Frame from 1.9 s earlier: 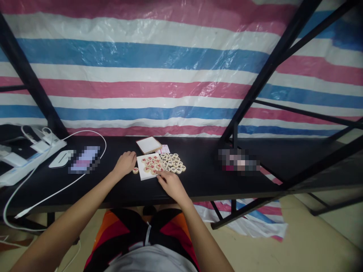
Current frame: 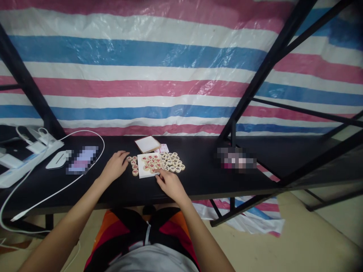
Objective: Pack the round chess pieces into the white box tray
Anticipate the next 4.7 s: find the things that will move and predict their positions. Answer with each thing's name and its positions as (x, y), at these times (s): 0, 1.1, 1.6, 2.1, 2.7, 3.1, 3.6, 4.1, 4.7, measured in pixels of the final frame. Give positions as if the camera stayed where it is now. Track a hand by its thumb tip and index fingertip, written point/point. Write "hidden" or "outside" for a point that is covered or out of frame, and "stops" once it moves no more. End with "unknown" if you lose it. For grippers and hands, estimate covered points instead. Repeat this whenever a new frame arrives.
round wooden chess piece with red character: hidden (133, 152) (129, 165) stops
round wooden chess piece with red character: hidden hidden hidden (146, 166) (126, 167) (128, 169) stops
round wooden chess piece with red character: hidden hidden hidden hidden hidden hidden hidden (149, 161) (131, 177)
left hand: (128, 160)/(131, 154) (135, 156)/(136, 153) (129, 167)/(131, 164) (146, 167)/(146, 166) (128, 167)/(129, 168) (129, 171)/(131, 170) (132, 172)/(135, 172) (149, 163)/(149, 163) (132, 177)/(133, 174)

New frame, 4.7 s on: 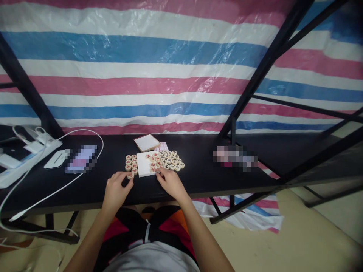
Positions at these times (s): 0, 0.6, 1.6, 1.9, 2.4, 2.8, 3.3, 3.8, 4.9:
round wooden chess piece with red character: hidden hidden hidden (153, 164) (129, 153) (120, 160) stops
left hand: (132, 176)/(133, 174) (128, 178)/(129, 176) (158, 169)/(151, 171) (156, 170)/(152, 170) (132, 153)/(129, 155) (121, 158)/(120, 160) (123, 161)/(123, 158) (129, 176)/(126, 162) (153, 166)/(154, 165)

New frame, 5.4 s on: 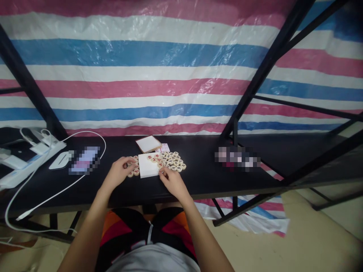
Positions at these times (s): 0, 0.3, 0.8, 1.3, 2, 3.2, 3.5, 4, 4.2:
round wooden chess piece with red character: hidden (149, 158) (149, 158) (149, 158) (149, 158) (150, 157) (150, 157) (117, 169) (120, 172)
left hand: (135, 165)/(135, 164) (121, 171)/(123, 169) (126, 170)/(128, 165) (128, 157)/(130, 153) (137, 154)/(138, 161) (150, 160)/(149, 162) (149, 159)/(150, 160) (119, 172)/(117, 174) (122, 174)/(120, 176)

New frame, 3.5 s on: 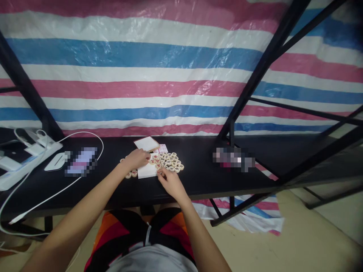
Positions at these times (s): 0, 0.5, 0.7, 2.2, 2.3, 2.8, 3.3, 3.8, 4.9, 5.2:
round wooden chess piece with red character: (149, 158) (115, 170) (118, 173) (122, 171) stops
round wooden chess piece with red character: hidden (151, 162) (151, 162) (151, 162) (151, 162) (151, 161) (151, 160) (115, 169) (118, 176) (118, 176)
left hand: (148, 159)/(148, 160) (117, 173)/(115, 175) (120, 174)/(118, 176) (124, 178)/(126, 172) (125, 179)/(127, 173) (153, 169)/(155, 169) (151, 163)/(151, 163) (117, 171)/(117, 170) (122, 177)/(124, 172) (123, 177)/(124, 171)

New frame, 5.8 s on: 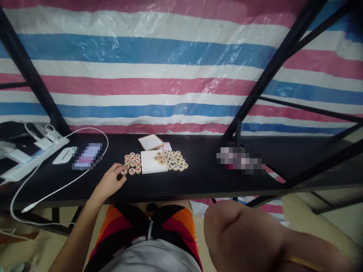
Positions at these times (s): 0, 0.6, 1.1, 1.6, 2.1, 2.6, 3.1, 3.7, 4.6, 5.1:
round wooden chess piece with red character: (156, 159) (156, 159) (153, 158) (139, 150) (120, 158) (121, 158) stops
round wooden chess piece with red character: hidden hidden hidden (161, 163) (161, 163) (160, 165) (158, 167) (157, 169) (154, 165) (120, 155)
left hand: (125, 175)/(129, 168) (128, 173)/(129, 170) (151, 161)/(153, 159) (141, 152)/(142, 150) (122, 160)/(123, 159) (124, 160)/(125, 156) (149, 172)/(153, 172) (157, 171)/(160, 169) (154, 168)/(156, 162) (123, 157)/(123, 155)

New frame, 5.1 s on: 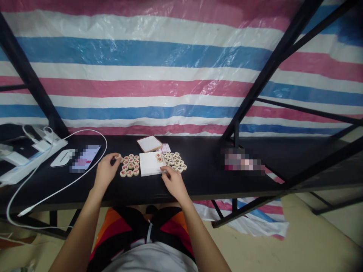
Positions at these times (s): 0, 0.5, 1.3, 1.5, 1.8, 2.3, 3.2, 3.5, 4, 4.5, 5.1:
round wooden chess piece with red character: (117, 157) (115, 164) (119, 164) (120, 164) hidden hidden hidden hidden hidden (120, 163) (120, 163)
left hand: (121, 159)/(121, 157) (117, 164)/(118, 163) (119, 162)/(121, 158) (121, 162)/(122, 159) (130, 152)/(132, 151) (135, 154)/(134, 159) (132, 179)/(137, 156) (131, 178)/(136, 157) (130, 179)/(136, 157) (151, 161)/(153, 158) (159, 163)/(161, 163)

